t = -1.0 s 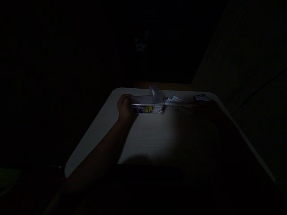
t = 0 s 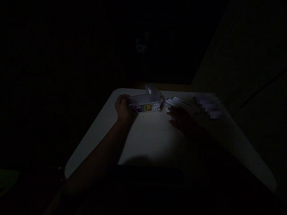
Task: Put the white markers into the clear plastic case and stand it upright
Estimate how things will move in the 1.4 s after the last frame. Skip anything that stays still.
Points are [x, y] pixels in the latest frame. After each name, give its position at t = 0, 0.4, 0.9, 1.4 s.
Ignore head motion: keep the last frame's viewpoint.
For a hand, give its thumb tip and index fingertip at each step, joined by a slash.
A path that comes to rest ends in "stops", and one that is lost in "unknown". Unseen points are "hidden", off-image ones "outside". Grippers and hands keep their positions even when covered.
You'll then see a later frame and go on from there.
white marker: hidden hidden [152, 111] [160, 111]
right hand: [169, 121]/[165, 114] [176, 113]/[172, 106] [167, 112]/[161, 111] [168, 113]/[164, 110]

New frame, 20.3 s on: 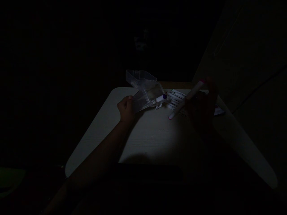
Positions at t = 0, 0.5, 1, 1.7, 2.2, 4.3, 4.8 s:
white marker with pink ends: [187, 100] hidden hidden [162, 104] [154, 106] [151, 105] hidden

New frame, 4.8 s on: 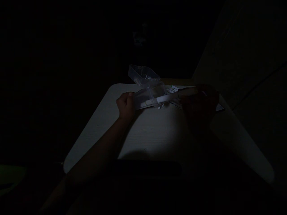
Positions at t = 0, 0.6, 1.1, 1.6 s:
white marker with yellow ends: [173, 97] [159, 100] [154, 101] [151, 102]
right hand: [183, 99]/[192, 87] [178, 99]/[178, 93] [177, 99]/[174, 96] [180, 98]/[175, 96]

